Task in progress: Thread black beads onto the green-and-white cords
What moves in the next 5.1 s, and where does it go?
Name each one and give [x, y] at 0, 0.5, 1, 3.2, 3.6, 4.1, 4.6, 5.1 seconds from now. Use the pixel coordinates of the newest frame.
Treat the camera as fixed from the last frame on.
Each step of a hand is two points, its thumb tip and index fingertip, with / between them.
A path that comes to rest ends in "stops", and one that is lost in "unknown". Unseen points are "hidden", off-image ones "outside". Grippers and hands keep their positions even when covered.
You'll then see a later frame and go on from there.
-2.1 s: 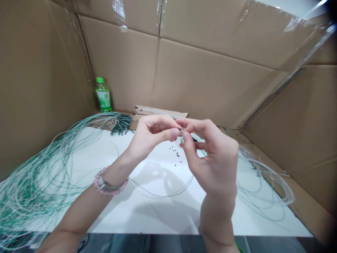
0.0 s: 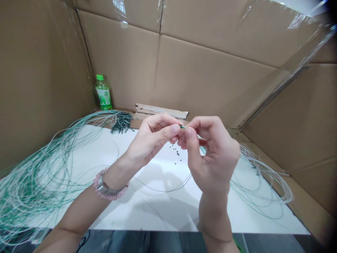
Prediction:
green-and-white cord: [171, 190] [171, 190] [198, 198] [232, 203] [197, 216] [181, 214] stops
small black bead: [181, 126] [172, 117] hidden hidden hidden hidden hidden hidden
small black bead: hidden hidden hidden hidden [194, 122] [195, 127] [197, 134] [197, 132]
left hand: [188, 129]/[181, 129] [181, 112]/[175, 130] [153, 124]/[151, 123] [216, 116]/[209, 117] [195, 119]/[194, 117] [201, 129]/[203, 122] [196, 136]/[200, 131] [197, 135]/[204, 129]
right hand: [185, 131]/[186, 135] [188, 130]/[189, 134] [245, 123]/[245, 129] [279, 125]/[277, 130] [212, 136]/[214, 137] [199, 141]/[204, 139] [199, 141]/[201, 140] [197, 142]/[200, 141]

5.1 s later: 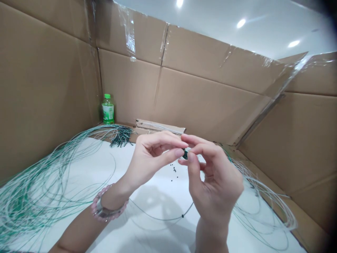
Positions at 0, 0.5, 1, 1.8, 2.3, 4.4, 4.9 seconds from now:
green-and-white cord: [171, 219] [172, 217] [171, 217] [169, 219] [171, 224] [192, 212] [190, 207]
right hand: [186, 157]/[187, 157] [186, 157]/[185, 156] [187, 153]/[187, 153] [185, 157]/[187, 156] [190, 158]/[185, 157] [198, 148]/[196, 154] [200, 146]/[198, 151]

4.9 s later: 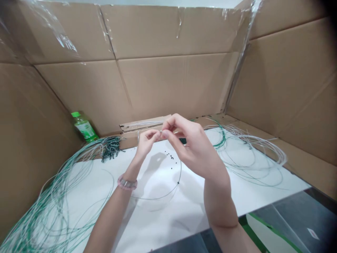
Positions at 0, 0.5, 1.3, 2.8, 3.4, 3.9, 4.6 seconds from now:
green-and-white cord: [166, 195] [142, 213] [144, 209] [140, 217] [140, 214] [144, 208] [145, 218]
small black bead: hidden [130, 140] [133, 138] hidden [141, 141] [146, 142] [146, 146]
left hand: [158, 128]/[158, 133] [127, 137]/[126, 138] [133, 138]/[132, 136] [140, 141]/[142, 140] [141, 141]/[142, 145] [143, 144]/[145, 145] [145, 147]/[145, 148]
right hand: [164, 130]/[165, 136] [144, 145]/[142, 148] [144, 145]/[141, 146] [144, 143]/[139, 147] [150, 143]/[145, 151] [153, 143]/[149, 151] [155, 148]/[152, 146]

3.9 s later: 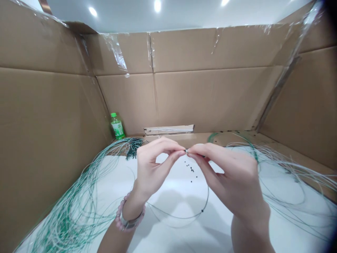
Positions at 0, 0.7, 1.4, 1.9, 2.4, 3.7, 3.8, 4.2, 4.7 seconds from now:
green-and-white cord: [190, 217] [190, 227] [193, 233] [193, 239] [194, 229] [193, 231] stops
small black bead: [186, 151] [186, 155] [186, 155] [187, 157] stops
left hand: [182, 152]/[187, 154] [184, 156]/[186, 157] [183, 158]/[186, 158] stops
right hand: [195, 154]/[192, 161] [194, 159]/[195, 156] [196, 159]/[202, 138] [198, 158]/[203, 137] [199, 158]/[201, 136] [199, 160]/[221, 134] [199, 160]/[221, 134] [198, 162]/[217, 136] [198, 161]/[224, 137]

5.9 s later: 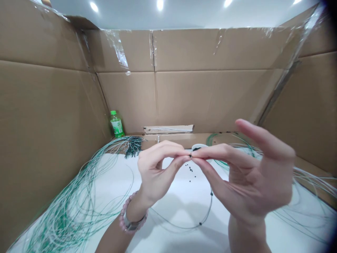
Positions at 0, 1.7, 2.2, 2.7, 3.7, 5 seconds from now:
green-and-white cord: [189, 228] [191, 209] [198, 210] [193, 207] [190, 222] [190, 222]
left hand: [188, 156]/[191, 158] [187, 140]/[188, 142] unknown
right hand: [196, 162]/[241, 126] [194, 142]/[193, 145] [203, 138]/[203, 141] [202, 135]/[202, 138] [193, 160]/[194, 160] [195, 159]/[194, 162]

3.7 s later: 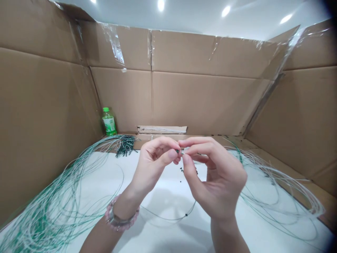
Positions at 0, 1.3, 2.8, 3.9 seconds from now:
green-and-white cord: [175, 219] [175, 219] [169, 226] [174, 229]
left hand: [178, 149]/[178, 150] [180, 151]/[176, 155] [178, 152]/[179, 154] [178, 152]/[178, 157]
right hand: [183, 159]/[183, 159] [184, 159]/[182, 161] [185, 158]/[182, 162] [184, 157]/[181, 147]

